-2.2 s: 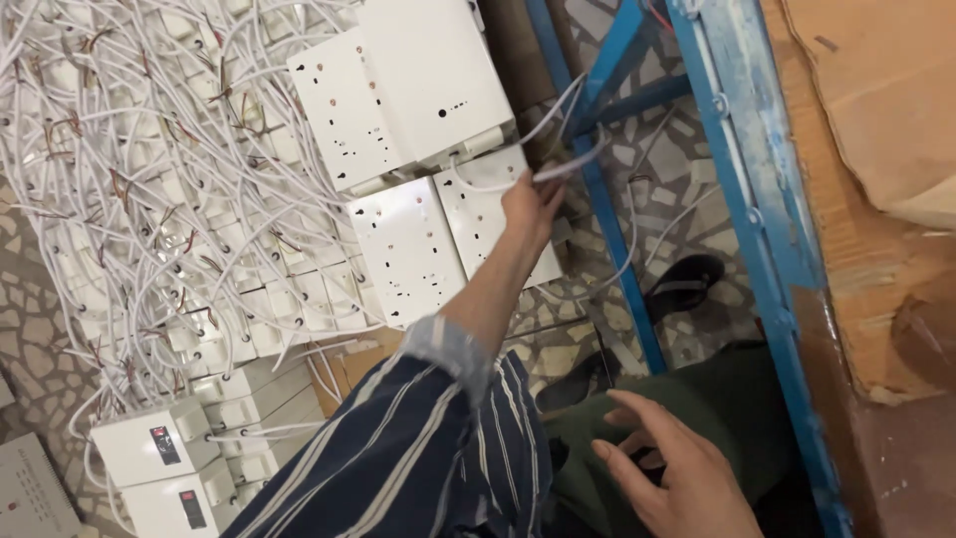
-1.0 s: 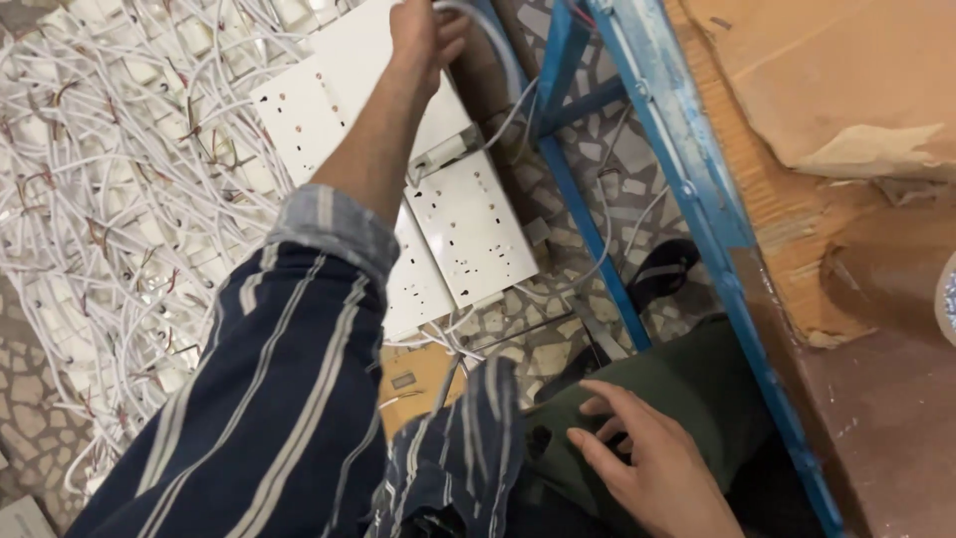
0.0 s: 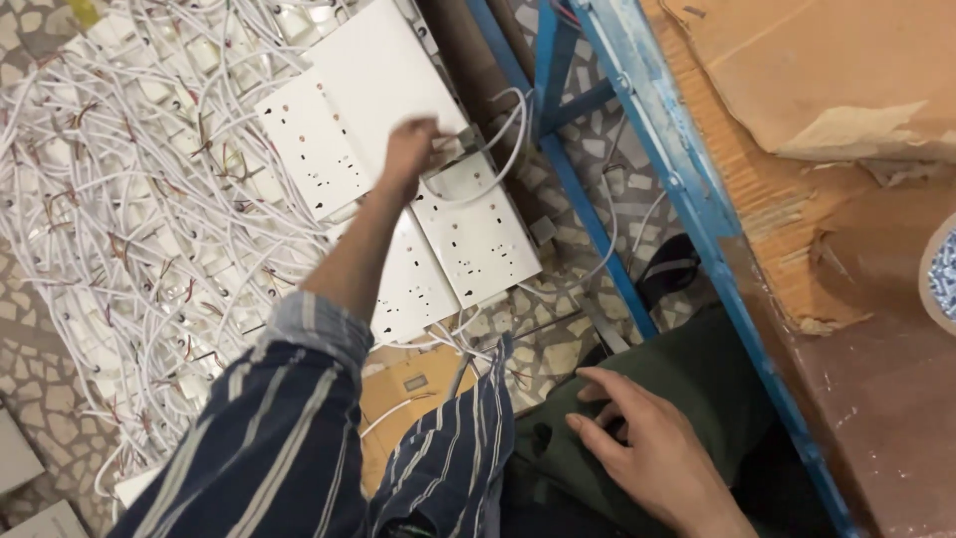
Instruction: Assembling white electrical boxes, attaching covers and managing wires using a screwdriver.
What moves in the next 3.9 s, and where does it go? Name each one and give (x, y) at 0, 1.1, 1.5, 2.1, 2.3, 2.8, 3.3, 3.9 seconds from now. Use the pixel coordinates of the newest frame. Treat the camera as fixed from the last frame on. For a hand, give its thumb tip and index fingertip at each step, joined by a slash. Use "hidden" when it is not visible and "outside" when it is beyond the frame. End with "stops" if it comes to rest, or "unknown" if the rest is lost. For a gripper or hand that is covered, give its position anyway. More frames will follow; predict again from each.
white power cable: (500, 176) (504, 193) (441, 242) (458, 261) (461, 261) (488, 237) (504, 215) (443, 286)
left hand: (433, 124)/(437, 117) (482, 213)/(491, 192) (461, 279)/(475, 275) (490, 293)/(494, 293) (491, 294)/(496, 290) (524, 263)/(531, 262) (547, 241)/(549, 227) (466, 303)/(462, 293)
right hand: (568, 421)/(582, 363) (567, 399)/(581, 353) (567, 397)/(581, 351) (568, 399)/(583, 353) (567, 400)/(582, 351) (568, 396)/(583, 349) (569, 392)/(581, 348) (565, 385)/(580, 339)

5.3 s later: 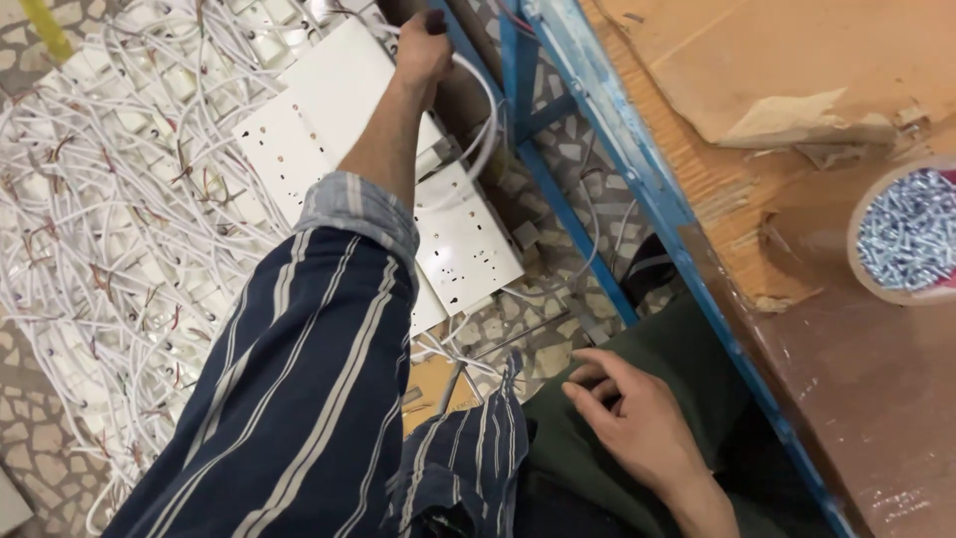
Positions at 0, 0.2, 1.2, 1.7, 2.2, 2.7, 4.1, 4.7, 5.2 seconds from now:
white power cable: (487, 93) (514, 153) outside stops
left hand: (444, 37)/(446, 12) (439, 55)/(443, 32) (595, 374)/(595, 367) outside outside unknown
right hand: (570, 393)/(576, 357) (570, 394)/(579, 357) outside/(696, 500) outside outside outside outside outside outside

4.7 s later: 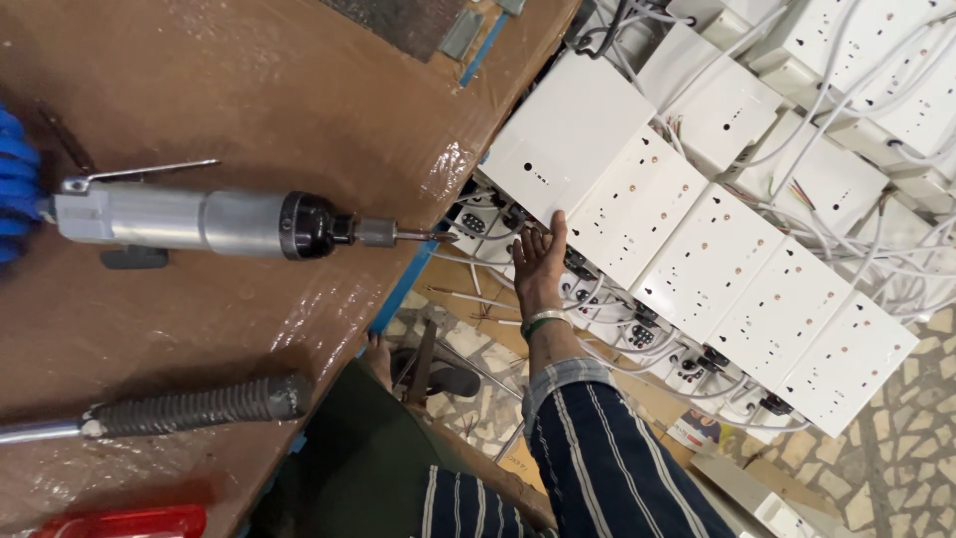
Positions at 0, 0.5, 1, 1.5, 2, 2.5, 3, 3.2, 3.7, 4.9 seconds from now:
white electrical box: (568, 142) (586, 149) (588, 154) (662, 247) outside outside outside outside outside outside
left hand: (382, 331)/(374, 317) (366, 335)/(349, 327) (212, 437)/(200, 430) outside outside outside outside outside outside outside
right hand: (562, 218)/(545, 227) (569, 217)/(553, 226) (582, 206)/(567, 204) (691, 323)/(664, 305) unknown

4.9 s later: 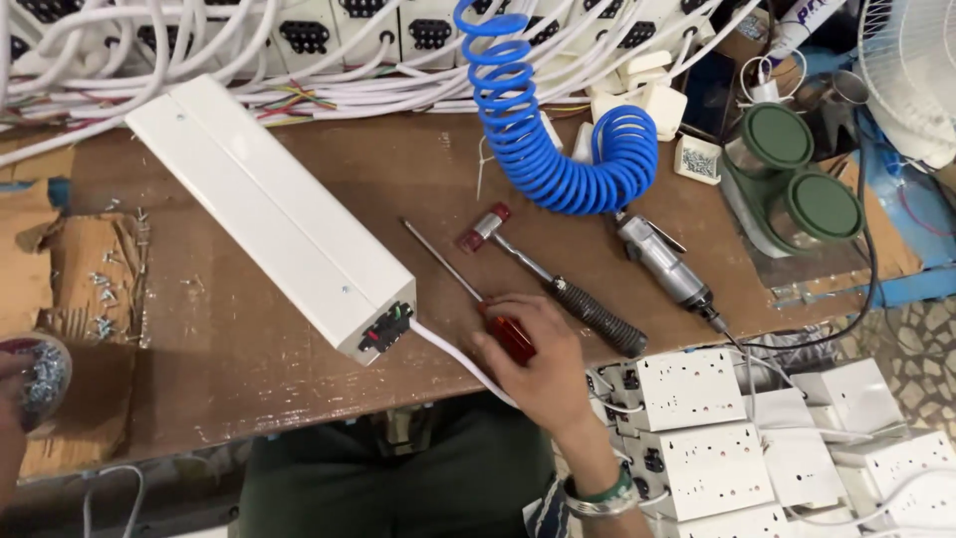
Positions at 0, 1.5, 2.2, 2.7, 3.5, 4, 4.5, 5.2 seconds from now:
small white square cover: hidden (307, 430) (221, 374) (230, 371) (256, 357) (240, 375) (246, 383) (252, 373)
left hand: (38, 372)/(53, 368) (284, 453)/(277, 399) (67, 382)/(45, 364) (29, 368)/(16, 368) (197, 336)/(197, 327) (221, 349)/(202, 343) (230, 347)/(215, 347) (146, 361)/(127, 342)
right hand: (481, 337)/(496, 311) (353, 413)/(345, 398) (245, 362)/(234, 351) (258, 356)/(242, 345) (283, 344)/(262, 332) (276, 356)/(254, 346) (278, 358)/(257, 346) (280, 363)/(261, 353)

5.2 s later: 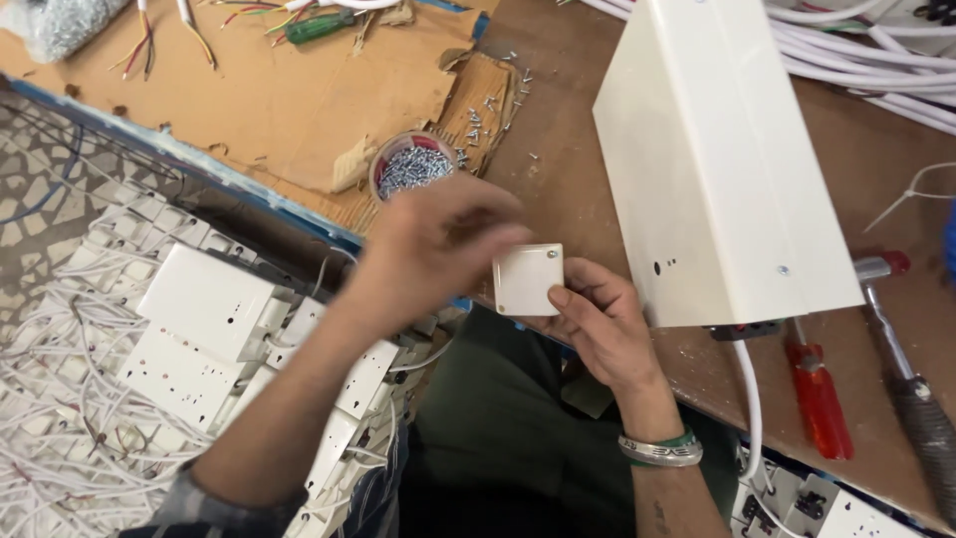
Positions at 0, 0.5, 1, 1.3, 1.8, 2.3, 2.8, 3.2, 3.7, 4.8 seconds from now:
small white square cover: (527, 279) (528, 280) (538, 271) (542, 265) (542, 261) (542, 262) (600, 418) (633, 429) (640, 423) (712, 349)
red-handled screwdriver: (811, 377) (811, 377) (811, 377) (811, 377) (811, 377) (811, 377) (811, 377) (811, 377) (811, 377) (819, 527)
small silver screw: (551, 254) (554, 253) (564, 244) (570, 237) (568, 233) (572, 235) (628, 399) hidden hidden hidden
small silver screw: hidden hidden hidden hidden (513, 286) (516, 288) (573, 444) hidden hidden hidden
left hand: (511, 230)/(509, 205) (448, 194)/(455, 168) (412, 184)/(407, 182) (458, 214)/(452, 202) (514, 291)/(503, 257) (480, 265)/(486, 245) (562, 365)/(619, 413) (619, 391)/(654, 425) (624, 384)/(669, 427) (707, 345)/(710, 346)
right hand: (557, 288)/(541, 267) (563, 288)/(546, 267) (573, 280)/(551, 262) (579, 273)/(556, 256) (579, 266)/(556, 246) (579, 270)/(556, 251) (628, 438)/(618, 402) (661, 449)/(654, 409) (675, 440)/(662, 403) outside

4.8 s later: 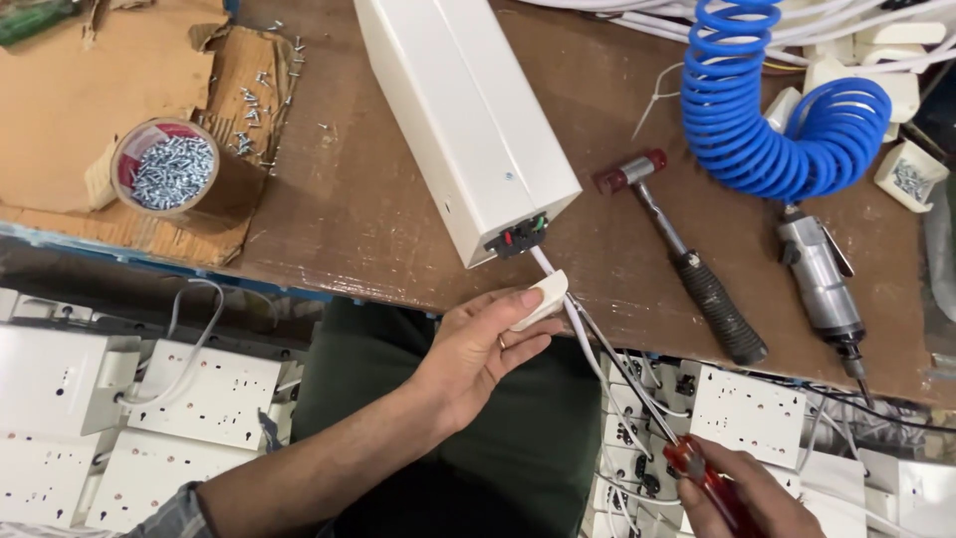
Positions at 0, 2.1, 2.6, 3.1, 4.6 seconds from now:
small white square cover: (539, 299) (536, 256) (537, 252) (541, 257) (523, 261)
red-handled screwdriver: (665, 430) hidden hidden (661, 409) (611, 412)
left hand: (528, 297)/(542, 296) (530, 271)/(537, 261) (534, 269)/(538, 261) (537, 277)/(541, 266) (491, 271)/(524, 266)

